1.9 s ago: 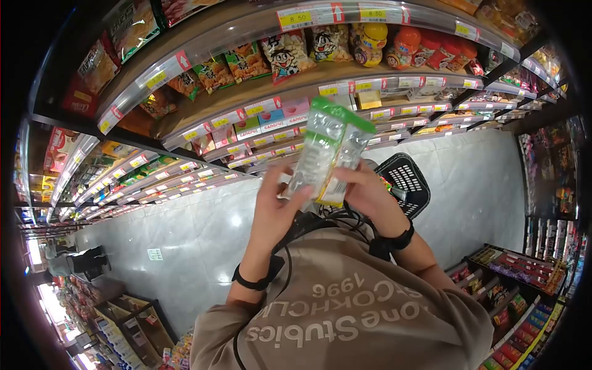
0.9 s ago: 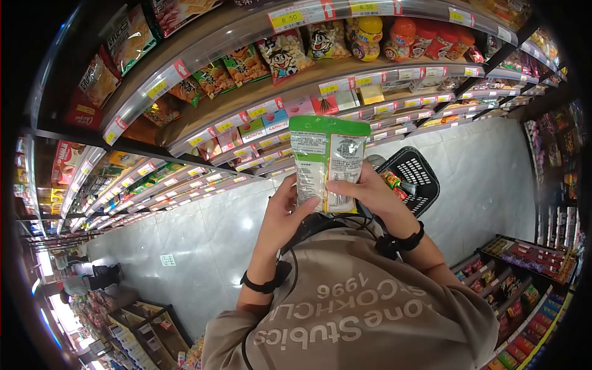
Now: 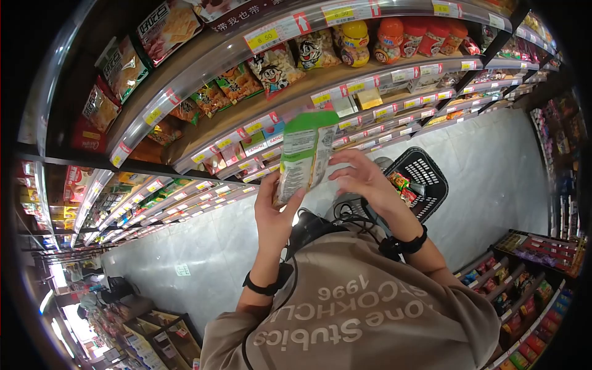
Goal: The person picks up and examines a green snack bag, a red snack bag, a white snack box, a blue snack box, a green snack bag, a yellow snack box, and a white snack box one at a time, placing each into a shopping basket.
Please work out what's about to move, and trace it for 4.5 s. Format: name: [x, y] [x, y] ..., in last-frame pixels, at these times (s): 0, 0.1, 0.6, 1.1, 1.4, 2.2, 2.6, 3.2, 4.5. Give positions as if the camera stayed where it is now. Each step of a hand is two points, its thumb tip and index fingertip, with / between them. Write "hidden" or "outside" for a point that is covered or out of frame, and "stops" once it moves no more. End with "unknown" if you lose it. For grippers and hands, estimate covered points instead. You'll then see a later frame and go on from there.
green snack bag: [306, 155] [308, 150] [371, 137] [422, 206] [416, 217] [406, 197] [406, 197] [406, 197] hidden
red snack bag: [276, 70] [276, 70] [276, 70] [276, 70] [276, 70] [276, 70] [276, 70] [272, 72] [318, 199]
left hand: [301, 190]/[287, 171] [308, 192]/[294, 168] [314, 197]/[321, 184] [312, 186]/[318, 182] [330, 188]/[335, 185] [325, 198]/[330, 194] [283, 216]/[288, 210] [236, 249]/[242, 244] [245, 260]/[251, 252]
right hand: [338, 185]/[337, 144] [332, 198]/[327, 149] [378, 151]/[373, 130] [419, 205]/[417, 207] [417, 221]/[416, 224] [408, 162]/[403, 161] [340, 115]/[336, 115] [273, 76]/[291, 57] [325, 225]/[325, 190]

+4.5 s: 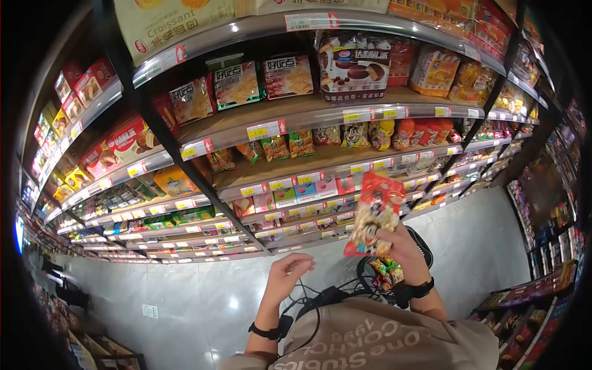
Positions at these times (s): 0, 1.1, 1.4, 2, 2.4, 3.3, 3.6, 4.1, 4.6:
red snack bag: [375, 215] [345, 233] [354, 232] [346, 237] [350, 237] [366, 224] [371, 226] [365, 235] [378, 230]
left hand: [307, 264]/[311, 259] [355, 263]/[342, 248] [360, 262]/[349, 247] [353, 263]/[345, 250] [355, 262]/[346, 249] [386, 268]/[387, 246] [388, 270]/[392, 248] [381, 254]/[369, 230] [390, 237]/[379, 222]
right hand: [380, 229]/[377, 211] [360, 236]/[349, 227] [366, 234]/[356, 228] [370, 243]/[356, 227] [371, 242]/[359, 228] [389, 233]/[374, 221] [388, 235]/[376, 223] [398, 247]/[380, 232] [400, 234]/[392, 223]

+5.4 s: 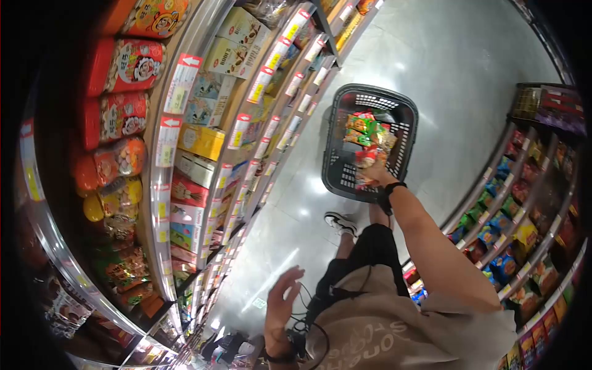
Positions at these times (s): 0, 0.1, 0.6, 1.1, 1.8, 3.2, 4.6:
cream Bodi's snack box: hidden hidden hidden hidden hidden [247, 122] [218, 368]
left hand: [302, 286]/[297, 268] [305, 285]/[301, 268] [298, 287]/[295, 269] [259, 317]/[253, 302] [235, 334]/[233, 323] [212, 344]/[212, 333] outside/[225, 367]
right hand: [360, 174]/[360, 169] [377, 175]/[365, 166] [372, 134]/[375, 135] [332, 145]/[336, 144] [212, 82]/[216, 61] [229, 149]/[252, 98] outside/[227, 369]

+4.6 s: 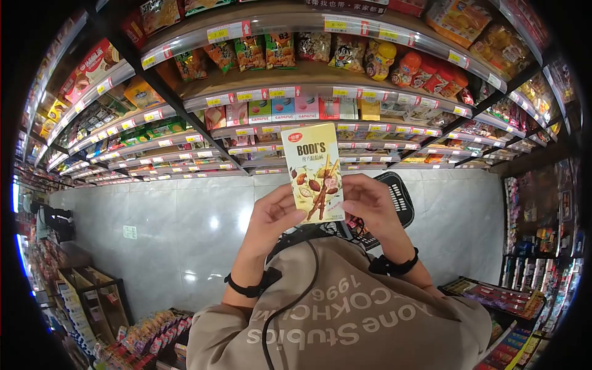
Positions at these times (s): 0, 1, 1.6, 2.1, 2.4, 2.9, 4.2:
cream Bodi's snack box: [314, 173] [316, 171] [289, 181] [258, 186] [253, 189] [254, 190] [374, 246]
left hand: [305, 213]/[307, 183] [307, 212]/[307, 182] [288, 209]/[301, 169] [224, 204]/[284, 163] [211, 207]/[280, 164] [214, 205]/[276, 162] [377, 193]/[373, 186]
right hand: [341, 204]/[338, 181] [343, 201]/[337, 185] [332, 233]/[318, 223] [329, 233]/[312, 216] [329, 230]/[309, 207] [331, 225]/[313, 194] [379, 245]/[375, 246]

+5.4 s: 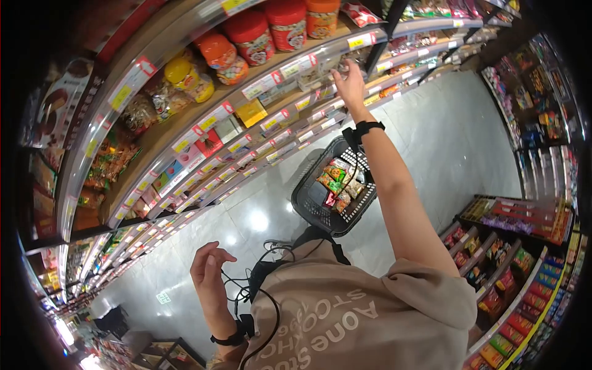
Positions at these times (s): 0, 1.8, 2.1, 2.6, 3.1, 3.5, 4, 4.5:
cream Bodi's snack box: [339, 68] [296, 250] [258, 285] [357, 262] [413, 241] [405, 226] [406, 217] [439, 252]
left hand: [213, 256]/[218, 244] [232, 259]/[235, 241] [238, 290]/[239, 266] [335, 280]/[339, 260] [396, 262]/[396, 240] [386, 244]/[387, 221] [389, 223]/[394, 208] [436, 258]/[437, 243]
right hand: [334, 71]/[346, 62] [309, 261]/[315, 241] [280, 282]/[285, 279] [402, 260]/[393, 246] [450, 234]/[442, 220] [440, 227]/[435, 212] [427, 236]/[431, 227] [448, 264]/[450, 255]

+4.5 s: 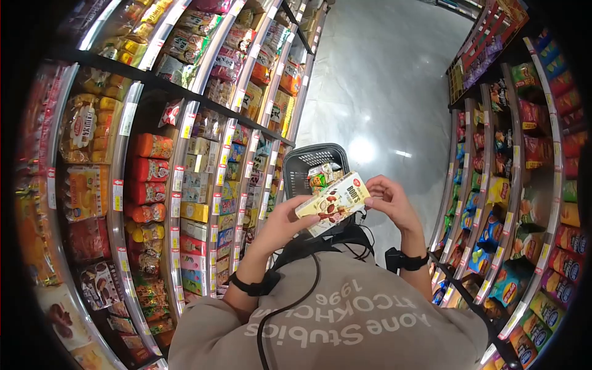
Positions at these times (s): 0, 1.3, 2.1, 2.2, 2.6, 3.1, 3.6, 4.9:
cream Bodi's snack box: [334, 203] [327, 154] [220, 111] [217, 108] [234, 97] [226, 93] [213, 100] [218, 124]
left hand: [318, 218]/[320, 200] [309, 167]/[312, 153] [212, 138]/[216, 124] [213, 136]/[216, 123] [239, 125]/[237, 118] [243, 123]/[232, 112] [223, 136]/[219, 121] [224, 156]/[222, 143]
right hand: [365, 202]/[365, 190] [362, 151]/[362, 140] [226, 98]/[230, 88] [221, 95]/[223, 87] [236, 81]/[232, 81] [228, 73]/[225, 76] [217, 82]/[216, 81] [223, 105]/[222, 107]

